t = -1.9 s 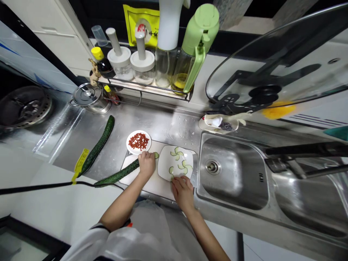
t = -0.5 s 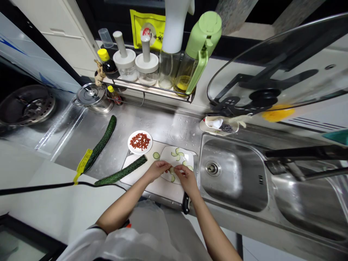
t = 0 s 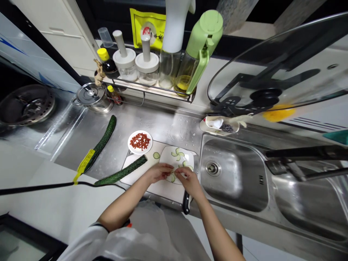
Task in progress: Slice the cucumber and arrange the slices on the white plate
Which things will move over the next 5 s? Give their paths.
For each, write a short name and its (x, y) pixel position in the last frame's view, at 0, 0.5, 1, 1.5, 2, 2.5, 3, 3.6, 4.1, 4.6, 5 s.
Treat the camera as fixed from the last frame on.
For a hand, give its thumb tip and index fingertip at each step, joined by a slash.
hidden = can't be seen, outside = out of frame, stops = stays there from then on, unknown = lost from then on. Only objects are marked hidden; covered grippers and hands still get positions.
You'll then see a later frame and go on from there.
thin cucumber slice: hidden hidden hidden hidden hidden hidden hidden (157, 155) (164, 160) (167, 166) (169, 168)
left hand: (174, 170)/(173, 168) (167, 173)/(168, 172) (168, 174)/(170, 172) (168, 175)/(170, 170) (168, 174)/(169, 176) (168, 174)/(169, 176) (161, 165)/(163, 165) (154, 156)/(156, 155) (163, 162)/(164, 160) (166, 161)/(166, 166) (169, 166)/(169, 165)
right hand: (176, 172)/(174, 173) (178, 172)/(177, 173) (177, 172)/(176, 173) (176, 172)/(176, 172) (177, 174)/(176, 172) (178, 178)/(175, 175) (177, 174)/(173, 169) (178, 176)/(175, 173) (174, 168)/(171, 163) (171, 166)/(169, 167) (171, 169)/(170, 169)

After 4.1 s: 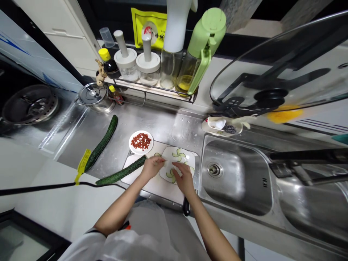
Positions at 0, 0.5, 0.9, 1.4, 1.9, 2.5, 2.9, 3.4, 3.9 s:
thin cucumber slice: (165, 160) (168, 167) (170, 169) (168, 163) stops
left hand: (163, 162)/(164, 161) (167, 161)/(167, 167) (170, 167)/(170, 166) (165, 162)/(165, 162) (161, 161)/(162, 158) (163, 164)/(166, 162) (164, 165)/(166, 162) (156, 157)/(158, 152) (157, 156)/(158, 154)
right hand: (174, 169)/(172, 164) (171, 167)/(170, 168) (172, 169)/(170, 170) (173, 164)/(171, 166) (170, 159)/(171, 160) (172, 168)/(170, 162) (172, 169)/(171, 162) (173, 169)/(172, 162) (176, 173)/(174, 167)

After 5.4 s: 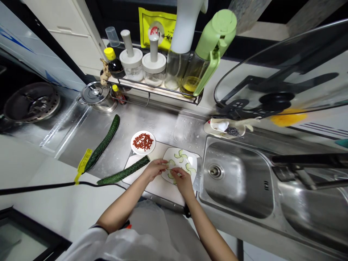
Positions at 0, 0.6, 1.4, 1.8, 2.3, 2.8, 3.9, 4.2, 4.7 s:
thin cucumber slice: (169, 167) (169, 162) stops
left hand: (170, 166)/(168, 163) (167, 159)/(168, 159) (167, 157)/(169, 158) (167, 157)/(168, 156) (167, 157)/(168, 157) (146, 149)/(146, 149) (168, 164)/(169, 164) stops
right hand: (172, 171)/(170, 172) (173, 169)/(171, 168) (172, 166)/(170, 165) (171, 166)/(170, 165) (171, 167)/(170, 166) (174, 171)/(172, 169) (174, 167)/(172, 166) (172, 165)/(170, 164) (172, 165)/(169, 163)

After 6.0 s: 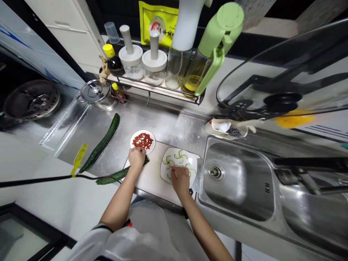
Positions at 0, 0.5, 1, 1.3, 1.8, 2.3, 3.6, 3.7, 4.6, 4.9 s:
left hand: (143, 150)/(144, 151) (156, 151)/(157, 151) (180, 157)/(180, 158) (181, 158)/(180, 159) (180, 158)/(181, 157) (180, 158)/(180, 157) (143, 150)/(144, 151) (143, 151)/(144, 152) (186, 171)/(185, 172) (188, 171)/(186, 173)
right hand: (173, 170)/(171, 168) (177, 170)/(175, 167) (187, 164)/(183, 161) (185, 162)/(182, 158) (184, 161)/(182, 158) (185, 161)/(182, 158) (179, 167)/(176, 163) (179, 168)/(177, 164) (195, 177)/(193, 173) (194, 176)/(191, 173)

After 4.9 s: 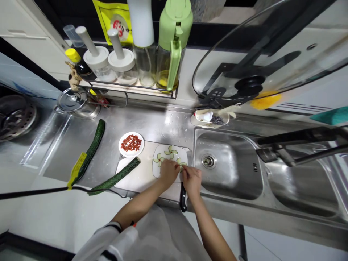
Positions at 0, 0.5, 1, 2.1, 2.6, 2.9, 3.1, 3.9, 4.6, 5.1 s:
left hand: (179, 166)/(178, 168) (179, 166)/(178, 167) (179, 166)/(178, 168) (160, 160)/(162, 160) (127, 153)/(125, 152) (126, 152)/(126, 152) (131, 154)/(132, 154) (166, 175)/(166, 177) (165, 175)/(165, 176) (151, 168)/(149, 162)
right hand: (185, 170)/(182, 166) (183, 168)/(180, 165) (183, 167)/(180, 164) (184, 167)/(180, 164) (172, 166)/(170, 164) (172, 168)/(169, 166) (172, 168)/(169, 166) (172, 179)/(169, 176) (172, 178)/(169, 174) (189, 175)/(189, 170)

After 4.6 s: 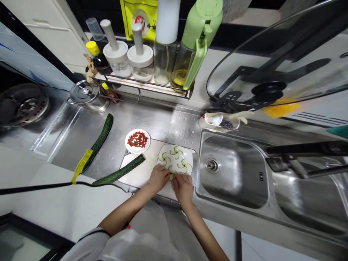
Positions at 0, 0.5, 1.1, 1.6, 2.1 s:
white square plate: (175, 162) (175, 162) (175, 164) (171, 164) (168, 163)
thin cucumber slice: (170, 172) (170, 172) (170, 172) (167, 173) (163, 173)
thin cucumber slice: (164, 158) (164, 158) (164, 158) (160, 159) (155, 157)
thin cucumber slice: (165, 157) (165, 157) (165, 157) (160, 158) (155, 156)
red goji berry: (164, 158) (164, 158) (164, 158) (160, 159) (155, 157)
left hand: (169, 174)/(169, 176) (156, 166)/(154, 160) (160, 170)/(160, 164) (157, 170)/(156, 164) (152, 170)/(151, 163)
right hand: (176, 178)/(173, 174) (194, 177)/(194, 172) (193, 175)/(191, 171) (188, 175)/(187, 172) (180, 176)/(186, 170)

